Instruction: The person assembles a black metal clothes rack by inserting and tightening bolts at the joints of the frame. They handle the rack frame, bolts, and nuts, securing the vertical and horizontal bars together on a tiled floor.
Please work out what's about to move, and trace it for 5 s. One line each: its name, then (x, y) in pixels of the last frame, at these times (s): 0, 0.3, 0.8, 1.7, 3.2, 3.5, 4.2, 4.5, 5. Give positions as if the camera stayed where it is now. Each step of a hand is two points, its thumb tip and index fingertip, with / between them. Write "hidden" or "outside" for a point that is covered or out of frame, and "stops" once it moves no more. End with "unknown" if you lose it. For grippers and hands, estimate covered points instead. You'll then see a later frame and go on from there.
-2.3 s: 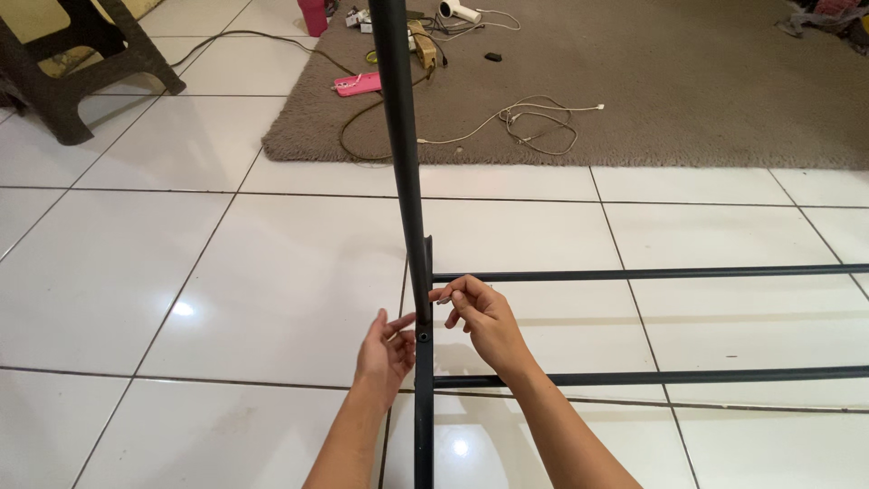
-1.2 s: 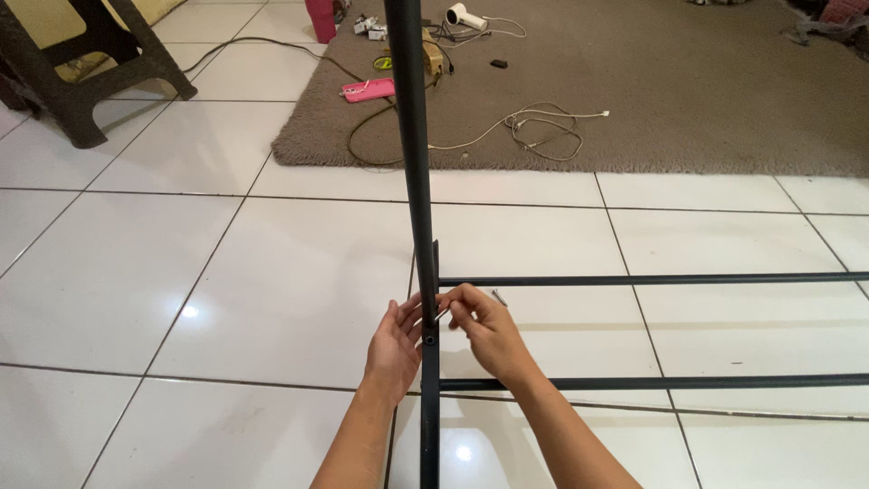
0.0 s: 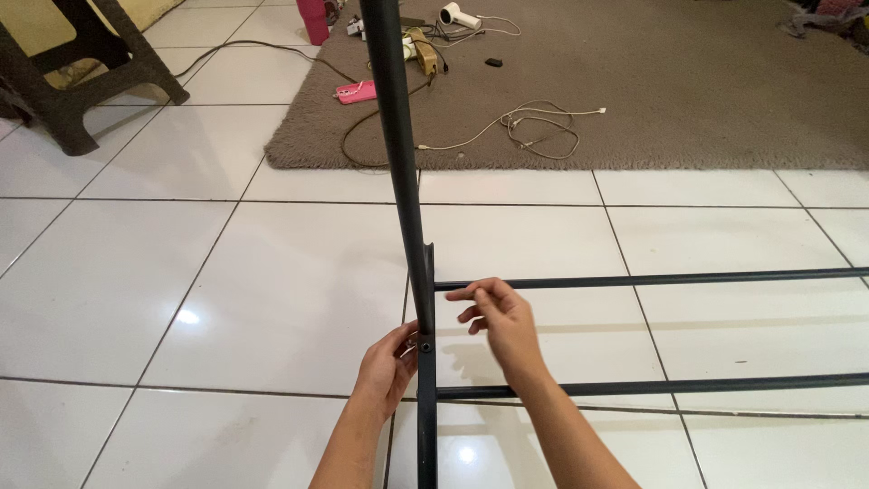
black metal clothes rack: (426, 340) (426, 340) (426, 340) (426, 340) (426, 340) (426, 340) (682, 340) (638, 317) (533, 290)
small silver hex key: (466, 314) (476, 314) (491, 309) (517, 300) hidden hidden hidden hidden hidden
silver bolt: (411, 344) (412, 342) (411, 337) hidden (490, 316) hidden hidden hidden hidden
left hand: (401, 327)/(423, 325) (412, 320)/(430, 320) (404, 310)/(425, 306) (438, 339)/(457, 364) (487, 307)/(478, 303) (544, 304)/(524, 313) (517, 331)/(489, 340) (443, 308)/(420, 316) (348, 281)/(336, 290)
right hand: (477, 290)/(462, 296) (484, 308)/(468, 307) (436, 312)/(430, 300) (515, 283)/(514, 296) (510, 304)/(518, 318) (549, 310)/(564, 320) (826, 350)/(866, 348) (803, 352)/(846, 333) (788, 358)/(818, 312)

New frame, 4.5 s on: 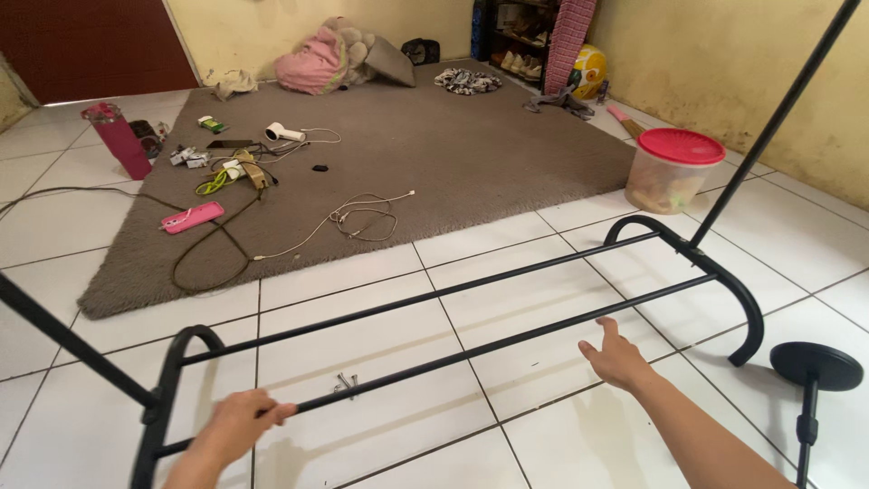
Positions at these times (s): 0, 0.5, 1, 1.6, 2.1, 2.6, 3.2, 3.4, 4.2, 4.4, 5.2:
black metal clothes rack: (455, 359) (381, 360) (366, 364) (354, 369) (363, 383) (416, 388) (482, 355) (479, 356) (487, 355) stops
small silver hex key: hidden hidden hidden hidden hidden hidden (522, 373) (522, 380) (498, 361) stops
left hand: (291, 408)/(271, 424) (184, 414)/(173, 428) (427, 347)/(434, 345) (435, 351)/(441, 350) (349, 374)/(340, 390) (422, 353)/(414, 353) (483, 386)/(477, 385) (494, 386)/(474, 390) (505, 384)/(483, 393) stops
right hand: (582, 345)/(604, 322) (570, 354)/(577, 313) (575, 315)/(590, 279) (609, 313)/(640, 292) (562, 349)/(578, 364) (488, 372)/(501, 385) (518, 361)/(506, 343) (521, 367)/(513, 360) (505, 360)/(500, 358) (504, 358)/(499, 357) (503, 359)/(494, 353)

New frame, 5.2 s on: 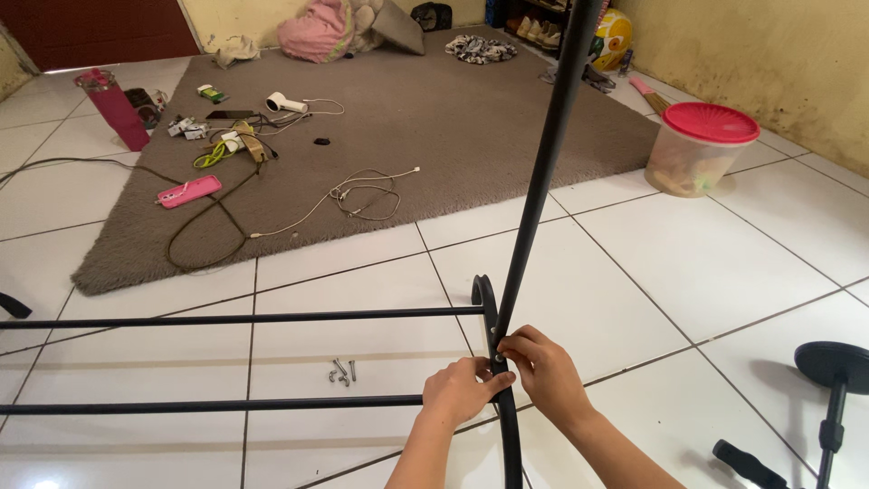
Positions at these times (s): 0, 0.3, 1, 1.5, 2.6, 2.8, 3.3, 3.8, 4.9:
left hand: (516, 378)/(488, 379) (515, 378)/(488, 379) (517, 379)/(490, 379) (498, 373)/(493, 378) (488, 371)/(503, 383) (487, 371)/(500, 383) (492, 374)/(503, 387) stops
right hand: (512, 352)/(502, 345) (511, 353)/(501, 345) (504, 352)/(499, 348) (500, 354)/(493, 356) (502, 361)/(506, 359) (503, 360)/(511, 361) (505, 361)/(509, 359) (509, 362)/(508, 360) (514, 377)/(512, 372)

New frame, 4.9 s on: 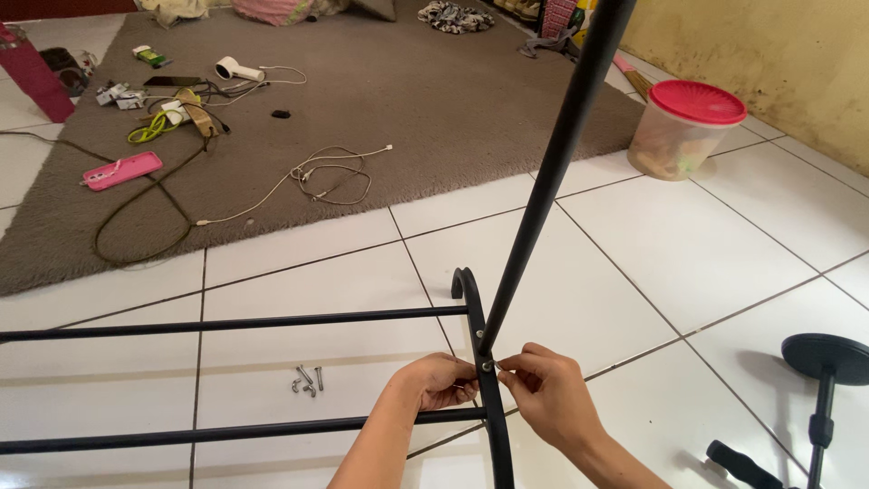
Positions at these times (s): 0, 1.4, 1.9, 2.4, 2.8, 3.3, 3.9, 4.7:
small silver hex key: (498, 365) (489, 363) (491, 362) (485, 361) (484, 357) (483, 355) (484, 367) (489, 378)
silver bolt: (487, 365) (479, 367) (481, 367) (480, 372) (476, 372) (475, 372) (473, 380) (475, 382)
left hand: (480, 371)/(481, 380) (475, 370)/(478, 379) (479, 370)/(481, 386) (479, 378)/(474, 394) (474, 378)/(462, 389) stops
right hand: (502, 375)/(499, 369) (501, 369)/(490, 363) (503, 361)/(496, 353) (494, 352)/(487, 349) (494, 362)/(478, 346) (489, 350)/(479, 344) (495, 362)/(491, 359) (501, 382)/(508, 385)

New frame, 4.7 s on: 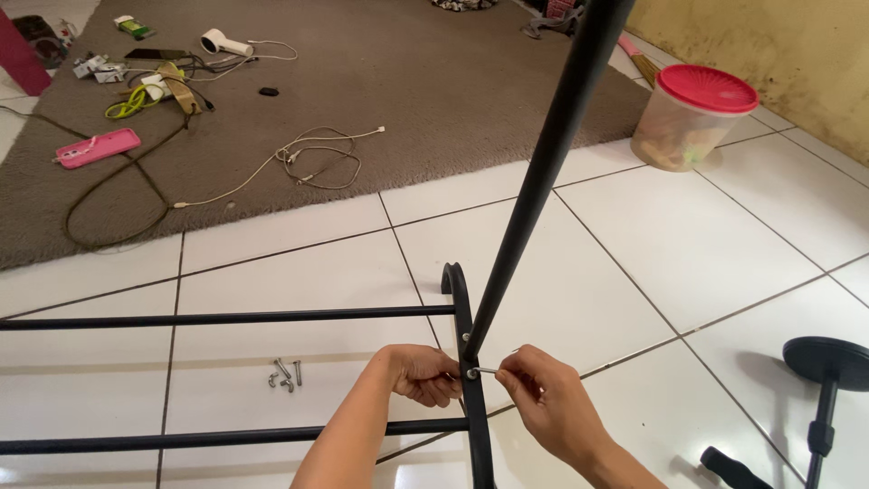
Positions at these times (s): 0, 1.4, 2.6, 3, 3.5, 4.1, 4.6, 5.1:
small silver hex key: (486, 371) (484, 352) hidden hidden hidden hidden hidden hidden
silver bolt: (471, 374) (474, 371) (475, 353) hidden hidden hidden hidden hidden
left hand: (472, 375)/(453, 383) (468, 372)/(474, 385) (471, 351)/(459, 341) (473, 351)/(456, 337) (475, 352)/(457, 336) (472, 357)/(469, 358) (476, 355)/(466, 361) (471, 360)/(458, 359)
right hand: (499, 375)/(505, 378) (501, 349)/(487, 341) (483, 364)/(461, 366) (493, 363)/(473, 359) (492, 361)/(470, 362) (483, 365)/(459, 363) (489, 361)/(473, 362) (498, 366)/(479, 359)

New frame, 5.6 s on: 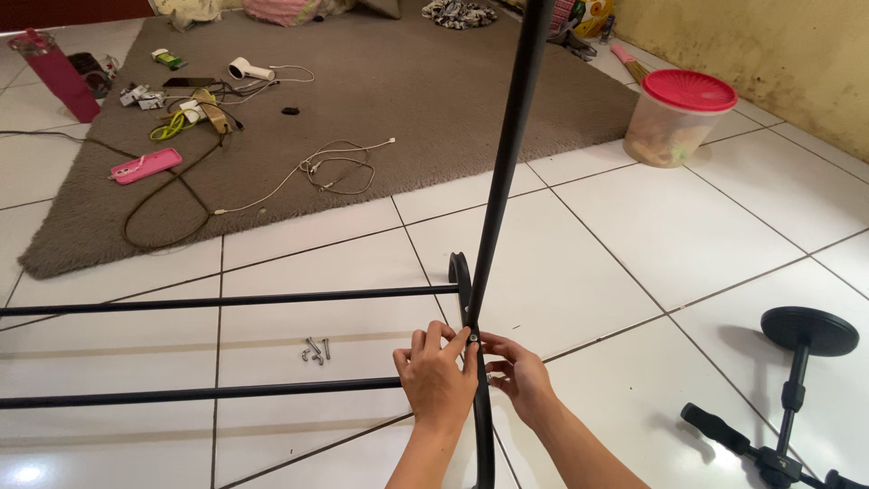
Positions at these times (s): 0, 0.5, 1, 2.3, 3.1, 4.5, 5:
silver bolt: (474, 338) (476, 337) (476, 337) (474, 333) (464, 338) (422, 326) (408, 316)
left hand: (475, 345)/(469, 336) (477, 346)/(470, 340) (477, 350)/(470, 338) (473, 340)/(469, 338) (458, 322)/(450, 321) (397, 365)/(379, 333) (398, 359)/(377, 330)
right hand: (502, 346)/(479, 342) (502, 348)/(479, 344) (503, 342)/(469, 341) (488, 339)/(472, 345) (485, 334)/(490, 325) (436, 324)/(434, 320) (410, 367)/(410, 350)

